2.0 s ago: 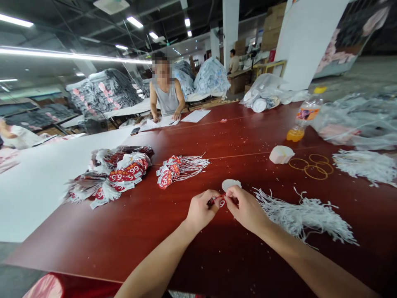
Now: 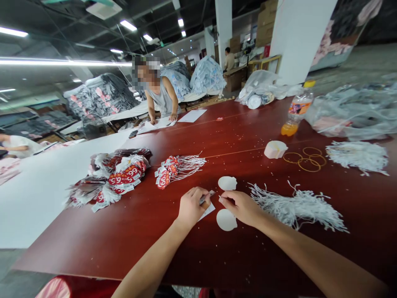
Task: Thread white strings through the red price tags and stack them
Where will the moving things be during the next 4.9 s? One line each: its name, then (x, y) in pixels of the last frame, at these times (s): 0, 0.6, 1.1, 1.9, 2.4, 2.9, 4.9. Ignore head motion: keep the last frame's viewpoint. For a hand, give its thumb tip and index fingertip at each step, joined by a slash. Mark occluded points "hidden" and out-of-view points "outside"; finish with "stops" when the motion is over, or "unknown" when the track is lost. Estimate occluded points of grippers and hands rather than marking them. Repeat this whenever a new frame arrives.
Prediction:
red price tag with white back: (226, 219) (226, 219) (234, 226) (161, 192) stops
red price tag with white back: hidden hidden hidden (226, 185) (232, 182) (213, 192) (218, 227)
white string: (220, 196) (218, 199) (237, 193) hidden hidden hidden hidden
small white label: (209, 195) (213, 202) (237, 222) (153, 194) stops
left hand: (207, 195)/(208, 196) (215, 204)/(216, 202) (237, 235)/(234, 223) (200, 184)/(204, 181) (234, 187)/(230, 187) (213, 192)/(212, 192) (208, 194)/(209, 194)
right hand: (222, 200)/(222, 205) (221, 199)/(226, 207) (244, 191)/(244, 199) (243, 190)/(244, 189) (251, 196)/(252, 197) (226, 200)/(223, 203) unknown

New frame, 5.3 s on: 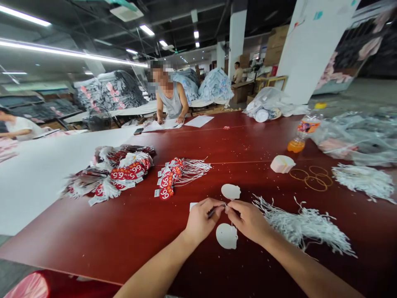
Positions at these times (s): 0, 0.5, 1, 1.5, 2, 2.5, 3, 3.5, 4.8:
red price tag with white back: (226, 236) (229, 234) (191, 218) (165, 174) hidden hidden hidden hidden hidden
red price tag with white back: hidden hidden hidden hidden (230, 191) (234, 194) (224, 192) (213, 204) (224, 233)
white string: (226, 208) (236, 218) (214, 204) hidden hidden hidden hidden hidden hidden
white string: hidden hidden hidden hidden hidden (253, 211) (223, 215) (221, 222) (218, 218)
small white label: (217, 209) (210, 210) (202, 211) hidden hidden hidden hidden hidden hidden
small white label: hidden hidden hidden (200, 207) (200, 207) (200, 207) (200, 207) hidden (208, 206)
left hand: (221, 208)/(224, 206) (233, 228)/(231, 226) (191, 212)/(197, 206) (179, 178)/(165, 170) (181, 173)/(180, 168) (237, 198)/(235, 193) (228, 195)/(226, 193) (214, 204)/(214, 201) (205, 208)/(206, 207)
right hand: (227, 208)/(232, 217) (238, 208)/(241, 216) (241, 186)/(240, 181) (200, 169)/(200, 167) (259, 212)/(260, 216) (253, 213)/(259, 216) (226, 220)/(228, 222) (226, 207)/(228, 208) (222, 231)/(220, 235)

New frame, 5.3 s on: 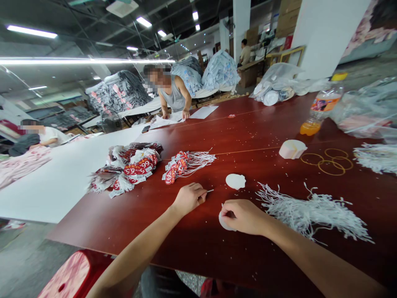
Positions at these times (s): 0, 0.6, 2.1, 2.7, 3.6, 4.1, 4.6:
red price tag with white back: (226, 220) (226, 220) (226, 220) (226, 220) (199, 197) (174, 169) hidden
white string: (223, 206) (223, 205) hidden (221, 190) (217, 188) hidden hidden
left hand: (205, 194)/(208, 194) (196, 191)/(204, 188) (208, 197)/(209, 195) (215, 197)/(215, 195) (197, 198)/(203, 196) (186, 171)/(173, 163) (235, 190)/(234, 180)
right hand: (227, 217)/(225, 220) (228, 217)/(226, 220) (218, 206)/(219, 210) (225, 194)/(227, 199) (242, 171)/(241, 166) (227, 177)/(226, 173) (258, 204)/(258, 206)

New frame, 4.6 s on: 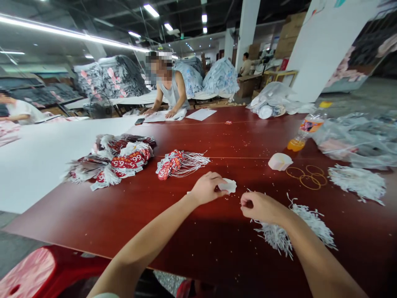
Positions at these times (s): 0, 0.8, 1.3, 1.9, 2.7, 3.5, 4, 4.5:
red price tag with white back: (227, 186) (215, 200) (214, 205) (216, 218) (216, 218) (216, 218) (216, 218) (221, 219)
white string: hidden (226, 215) (227, 211) (221, 210) (214, 208) (221, 198) (218, 201) (228, 212)
small white label: (196, 193) (196, 193) (196, 193) (203, 194) (204, 188) (215, 199) (213, 204) (224, 216)
left hand: (226, 193)/(226, 184) (213, 199)/(215, 198) (214, 203)/(215, 204) (198, 194)/(202, 192) (205, 185)/(207, 185) (214, 198)/(218, 197) (216, 204)/(216, 201) (225, 227)/(223, 217)
right hand: (247, 209)/(247, 211) (226, 198)/(228, 199) (221, 199)/(220, 199) (216, 215)/(215, 217) (217, 208)/(216, 209) (221, 199)/(223, 205) (222, 203)/(222, 206) (234, 197)/(234, 201)

